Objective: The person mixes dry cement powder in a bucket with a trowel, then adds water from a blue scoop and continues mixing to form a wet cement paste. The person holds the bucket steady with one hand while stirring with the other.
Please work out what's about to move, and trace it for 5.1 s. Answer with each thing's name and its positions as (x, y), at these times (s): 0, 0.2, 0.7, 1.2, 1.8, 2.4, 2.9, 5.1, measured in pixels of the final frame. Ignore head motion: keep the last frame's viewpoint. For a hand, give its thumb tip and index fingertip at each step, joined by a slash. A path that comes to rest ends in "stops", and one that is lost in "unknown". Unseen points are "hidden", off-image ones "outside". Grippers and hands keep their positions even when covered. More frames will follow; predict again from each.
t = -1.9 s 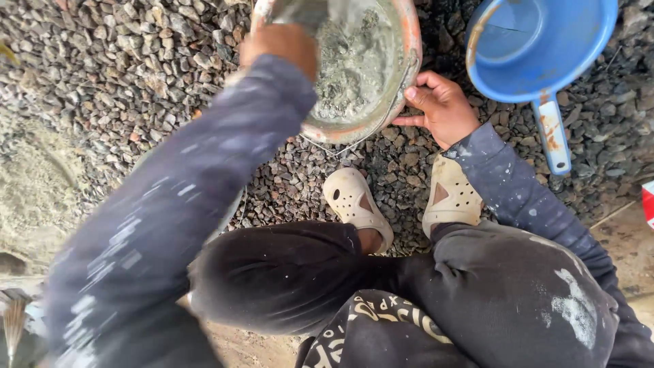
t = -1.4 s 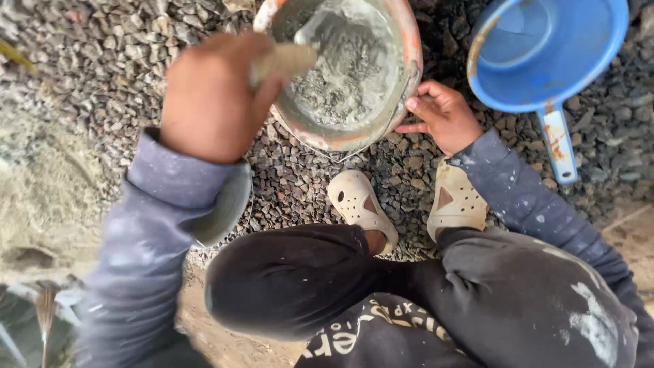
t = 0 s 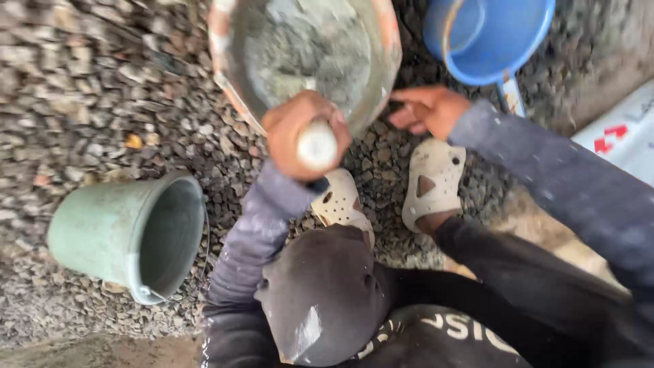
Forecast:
trowel with a pale wooden handle: (312, 118) (260, 87) (342, 89) (320, 108) (292, 120) (275, 31) (313, 52) (274, 25)
cement-stained orange bucket: (305, 53) (305, 53) (302, 66) (297, 46) (303, 60) (305, 60) (304, 82) (310, 65)
left hand: (336, 114)/(327, 115) (300, 84)/(289, 82) (375, 87)/(360, 85) (344, 133)/(333, 133) (330, 129)/(315, 126) (311, 23)/(299, 21) (334, 53)/(313, 38) outside
right hand: (417, 114)/(392, 98) (458, 128)/(432, 107) (405, 87)/(400, 76) (398, 73)/(396, 72) (400, 73)/(399, 72) (395, 80)/(394, 78) (399, 80)/(398, 78) (386, 73)/(382, 71)

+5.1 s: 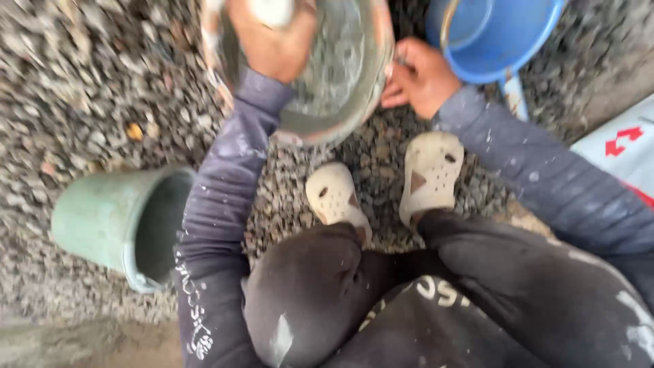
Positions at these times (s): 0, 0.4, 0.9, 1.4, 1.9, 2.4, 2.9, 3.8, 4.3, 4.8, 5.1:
trowel with a pale wooden handle: (272, 12) (328, 43) (326, 81) (277, 102) (286, 92) (271, 91) (274, 19) (300, 98) (258, 29) (314, 96) (144, 71)
cement-stained orange bucket: (307, 56) (303, 45) (298, 33) (309, 54) (311, 48) (293, 49) (315, 59) (315, 69) stops
left hand: outside (357, 43)/(347, 37) (355, 107)/(343, 102) (308, 118)/(297, 115) (302, 92)/(288, 85) (272, 95)/(261, 89) (213, 68)/(216, 20) (297, 119)/(276, 135) (263, 92)/(243, 84) (312, 103)/(296, 109) (298, 93)/(281, 86)
right hand: (388, 67)/(385, 65) (396, 74)/(393, 69) (393, 68)/(391, 64) (397, 78)/(394, 72) (392, 71)/(391, 67) (364, 29)/(371, 28) (375, 92)/(374, 93) (382, 84)/(381, 82) stops

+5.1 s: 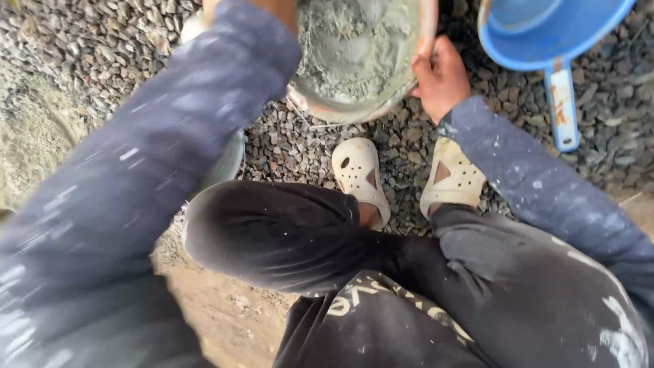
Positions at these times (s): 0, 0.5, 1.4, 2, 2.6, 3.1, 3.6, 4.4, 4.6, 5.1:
trowel with a pale wooden handle: (199, 26) (349, 50) (334, 109) (322, 78) (305, 57) (279, 43) (322, 34) (315, 106) (341, 106) (318, 81)
left hand: (327, 63)/(315, 55) (343, 55)/(324, 80) (346, 111)/(342, 118) (308, 73)/(328, 86) (302, 83)/(295, 76) (286, 57)/(273, 56) (322, 42)/(301, 65) (327, 111)/(328, 105) (354, 112)/(353, 113) (306, 86)/(322, 93)

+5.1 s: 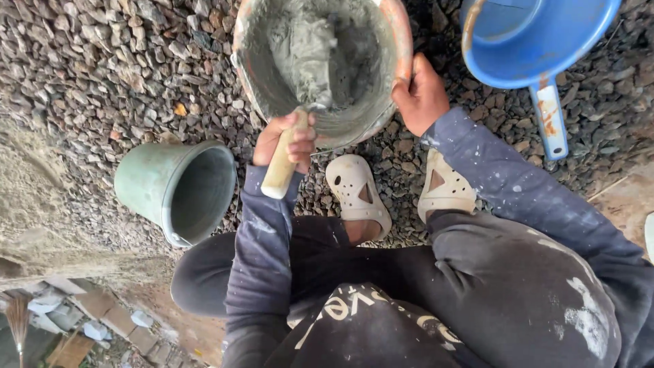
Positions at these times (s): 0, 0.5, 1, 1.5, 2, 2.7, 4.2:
trowel with a pale wooden handle: (302, 112) (280, 116) (298, 51) (318, 52) (267, 58) (326, 138) (289, 102)
cement-stained orange bucket: (323, 59) (325, 68) (324, 64) (326, 67) (324, 74) (314, 81) (311, 59)
left hand: (291, 119)/(308, 123) (274, 153)/(273, 146) (301, 94)/(280, 93) (313, 103)/(302, 93) (275, 103)/(260, 88) (337, 149)/(337, 140) (329, 113)/(320, 103)
right hand: (394, 84)/(400, 80) (397, 83)/(401, 77) (392, 82)/(401, 76) (392, 77)/(398, 72) (390, 95)/(398, 88) (383, 98)/(397, 89) (618, 55)/(620, 46)

